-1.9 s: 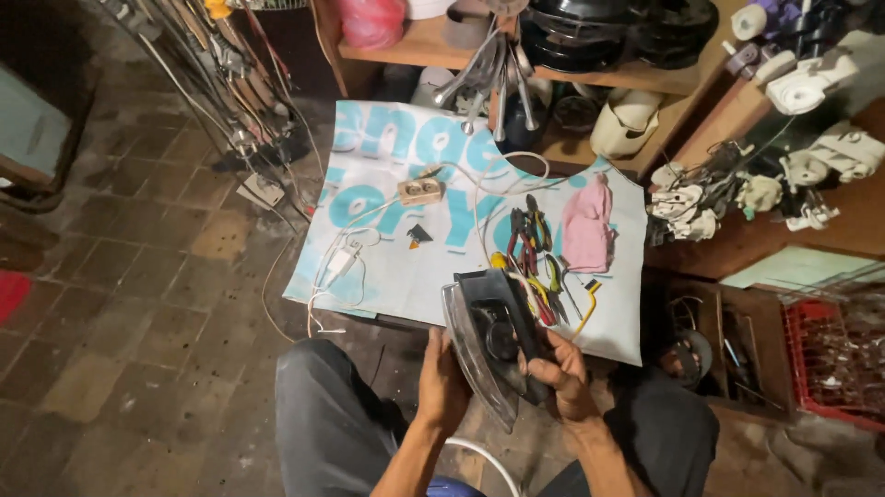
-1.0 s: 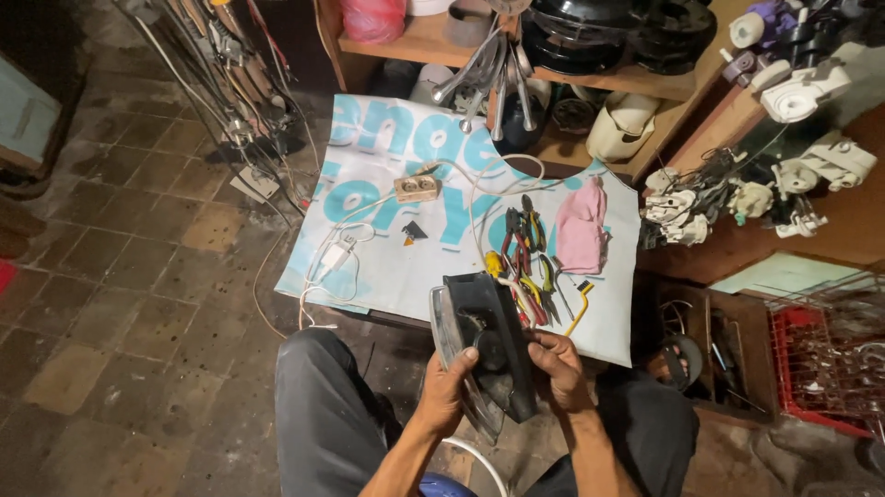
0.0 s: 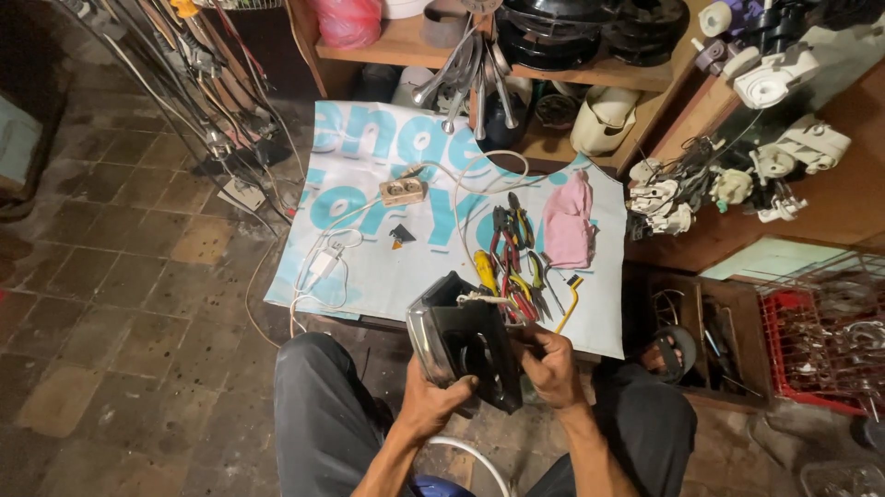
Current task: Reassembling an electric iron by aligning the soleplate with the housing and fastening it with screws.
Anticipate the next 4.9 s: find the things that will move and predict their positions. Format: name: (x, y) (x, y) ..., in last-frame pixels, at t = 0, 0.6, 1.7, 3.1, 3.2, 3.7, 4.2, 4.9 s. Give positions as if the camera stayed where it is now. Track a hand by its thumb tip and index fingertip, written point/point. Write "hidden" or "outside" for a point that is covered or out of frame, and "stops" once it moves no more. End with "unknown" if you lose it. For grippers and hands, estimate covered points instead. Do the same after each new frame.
black electric iron: (463, 342) (432, 328) (421, 284) (448, 282) (450, 282) (457, 271) stops
white iron power cord: (462, 228) (472, 258) (456, 237) (457, 251) (458, 255) (456, 260) (457, 295) (522, 262)
left hand: (469, 384)/(461, 348) (432, 366)/(421, 336) (417, 303)/(407, 271) (436, 281)/(427, 271) (431, 283)/(430, 271) (462, 285)/(470, 292) (451, 302)/(466, 307) (460, 294)/(448, 273)
right hand: (513, 350)/(503, 336) (486, 359)/(481, 344) (477, 337)/(478, 330) (481, 324)/(485, 312) (479, 324)/(482, 313) (465, 315)/(463, 291) (488, 284)/(480, 294) (527, 263)/(535, 248)

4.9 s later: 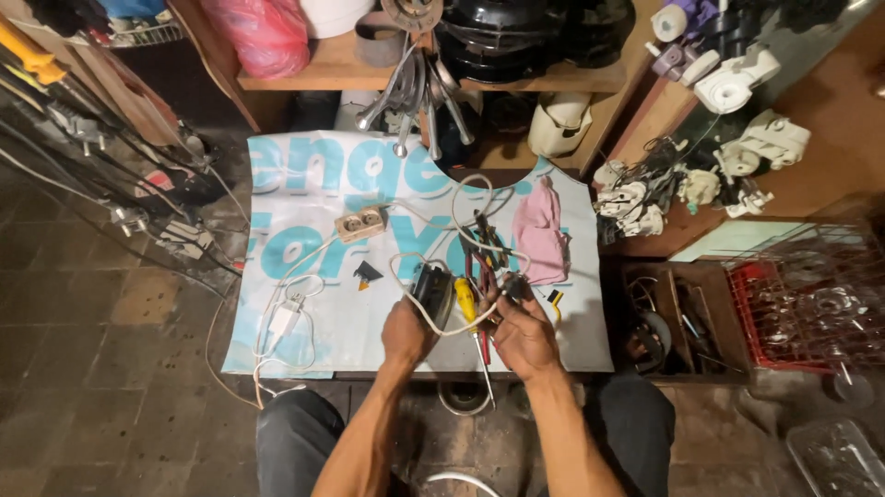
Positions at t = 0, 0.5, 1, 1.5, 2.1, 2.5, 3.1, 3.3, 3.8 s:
black electric iron: (429, 297) (418, 323) (434, 322) stops
white iron power cord: (495, 297) (554, 287) (540, 275) (540, 300) (568, 348) (537, 351) stops
red-handled screwdriver: (498, 343) (498, 343) (498, 343) (498, 343) (498, 343) (498, 343) (506, 354) (508, 358) (514, 366)
left hand: (434, 327)/(419, 305) (406, 326)/(415, 311) (432, 306)/(439, 307) (418, 353)/(432, 331) (426, 442)/(435, 416) (440, 427)/(463, 409) (413, 426)/(427, 424) (412, 422)/(422, 422) (416, 416)/(426, 414)
right hand: (501, 298)/(506, 279) (578, 282)/(582, 270) (567, 272)/(563, 277) (567, 308)/(563, 301) (593, 338)/(585, 341) (438, 489)/(423, 413) (507, 334)/(505, 321) (503, 334)/(509, 325) (519, 350)/(513, 332)

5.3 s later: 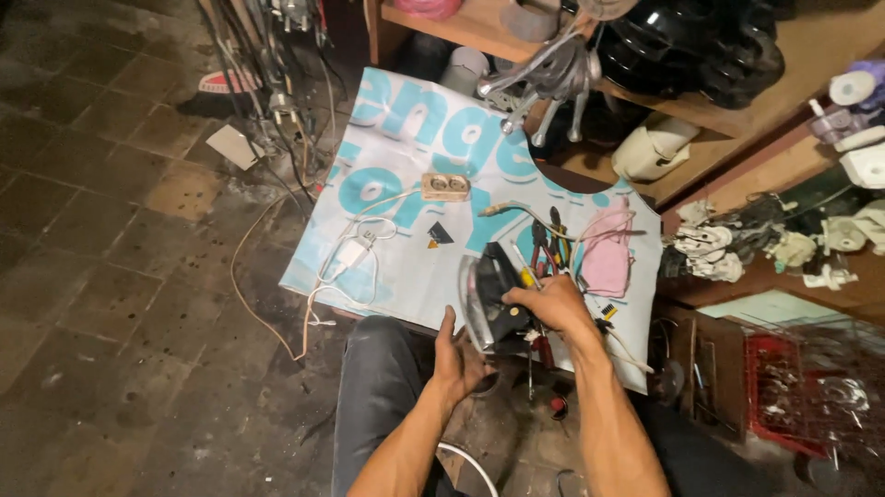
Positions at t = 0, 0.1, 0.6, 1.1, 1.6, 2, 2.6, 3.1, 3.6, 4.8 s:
black electric iron: (492, 298) (486, 306) (481, 312) (485, 315) (483, 311) (485, 310) (495, 312) stops
red-handled screwdriver: (542, 297) (543, 305) (527, 403) (520, 394) (536, 385) (539, 382) (549, 377) (553, 380) (562, 380) (568, 387)
left hand: (449, 307)/(485, 316) (445, 301)/(483, 297) (448, 312)/(493, 302) (458, 314)/(496, 306) (453, 307)/(498, 296) (454, 306)/(502, 299) (466, 308)/(513, 309) (472, 309)/(515, 311) (472, 310)/(515, 311) (468, 304)/(510, 307)
right hand: (507, 300)/(522, 305) (503, 307)/(515, 316) (516, 424)/(522, 381) (512, 407)/(509, 378) (525, 393)/(527, 365) (528, 383)/(528, 361) (544, 387)/(535, 364) (541, 376)/(548, 386) (554, 388)/(559, 364) (534, 367)/(541, 369)

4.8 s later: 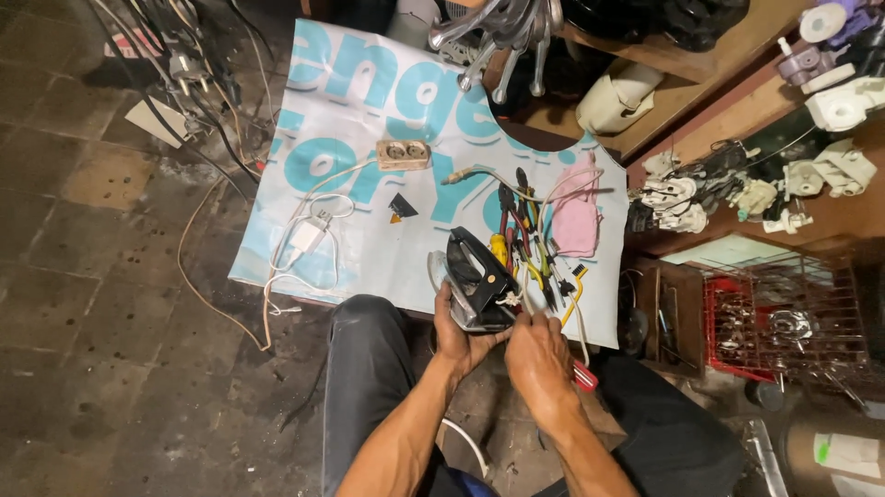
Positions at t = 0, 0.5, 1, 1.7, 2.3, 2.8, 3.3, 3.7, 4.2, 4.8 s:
black electric iron: (476, 282) (472, 279) (473, 279) (475, 280) (475, 281) (476, 279) (467, 266) (454, 234) (448, 230) (439, 223)
white iron power cord: (574, 311) (574, 311) (574, 311) (574, 311) (574, 311) (574, 311) (574, 311) (574, 311) (574, 311) (550, 273)
red-handled screwdriver: (550, 351) (553, 349) (548, 351) (548, 350) (546, 352) (550, 351) (546, 334) (520, 297) (524, 277) (523, 268)
left hand: (441, 275)/(486, 273) (439, 270)/(486, 271) (439, 272)/(486, 271) (441, 273)/(489, 272) (442, 277)/(488, 276) (444, 273)/(489, 273) (437, 263)/(480, 262) (429, 227)/(470, 230) (427, 224)/(468, 234) (422, 220)/(463, 231)
right hand: (515, 333)/(522, 333) (509, 328)/(519, 326) (516, 336)/(515, 324) (515, 329)/(522, 319) (512, 330)/(515, 327) (514, 328)/(515, 324) (506, 304)/(501, 301) (498, 273)/(495, 263) (488, 252)/(506, 229) (485, 257)/(503, 217)

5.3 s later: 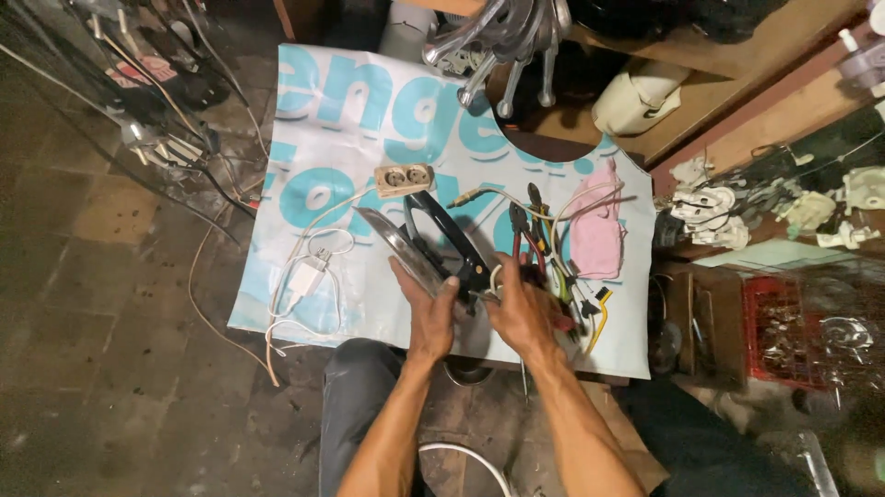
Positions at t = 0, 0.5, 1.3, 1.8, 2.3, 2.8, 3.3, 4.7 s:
black electric iron: (430, 251) (426, 256) (439, 264) (441, 263) (441, 263) (441, 263) (448, 262) (425, 265)
red-handled screwdriver: (536, 312) (535, 317) (496, 353) (490, 340) (492, 340) (491, 342) (507, 344) (516, 337)
left hand: (462, 266)/(390, 247) (442, 257)/(390, 256) (413, 269)/(453, 258) (414, 271)/(453, 261) (414, 271)/(454, 264) (415, 271)/(455, 263) (428, 271)/(455, 277) (431, 271)/(409, 274)
right hand: (491, 300)/(497, 254) (487, 304)/(522, 257) (496, 362)/(490, 327) (489, 344)/(480, 316) (489, 344)/(483, 315) (493, 345)/(481, 318) (498, 334)/(494, 353) (485, 313)/(489, 312)

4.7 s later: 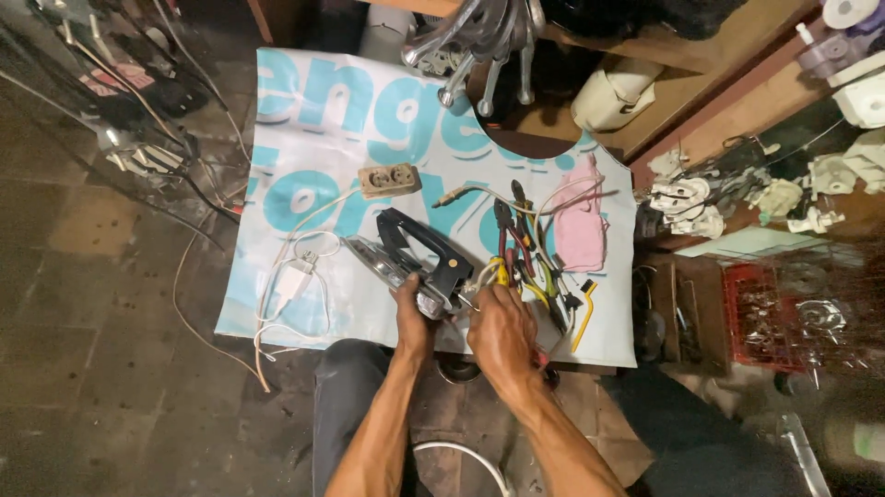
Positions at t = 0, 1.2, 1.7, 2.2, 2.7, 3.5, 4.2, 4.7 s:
white iron power cord: (559, 311) (559, 311) (559, 311) (559, 311) (559, 311) (559, 311) (559, 311) (523, 307)
red-handled screwdriver: (505, 331) (507, 327) (510, 325) (511, 326) (510, 323) (514, 325) (523, 321) (513, 294)
left hand: (417, 269)/(397, 274) (408, 267)/(393, 277) (416, 255)/(390, 272) (412, 265)/(387, 275) (417, 262)/(391, 272) (420, 277)/(402, 275) (391, 266)/(429, 265) (380, 267)/(416, 268)
right hand: (474, 310)/(477, 308) (468, 309)/(475, 301) (467, 308)/(477, 299) (476, 319)/(474, 304) (469, 309)/(472, 311) (472, 308)/(473, 298) (478, 298)/(485, 268) (465, 287)/(480, 280)

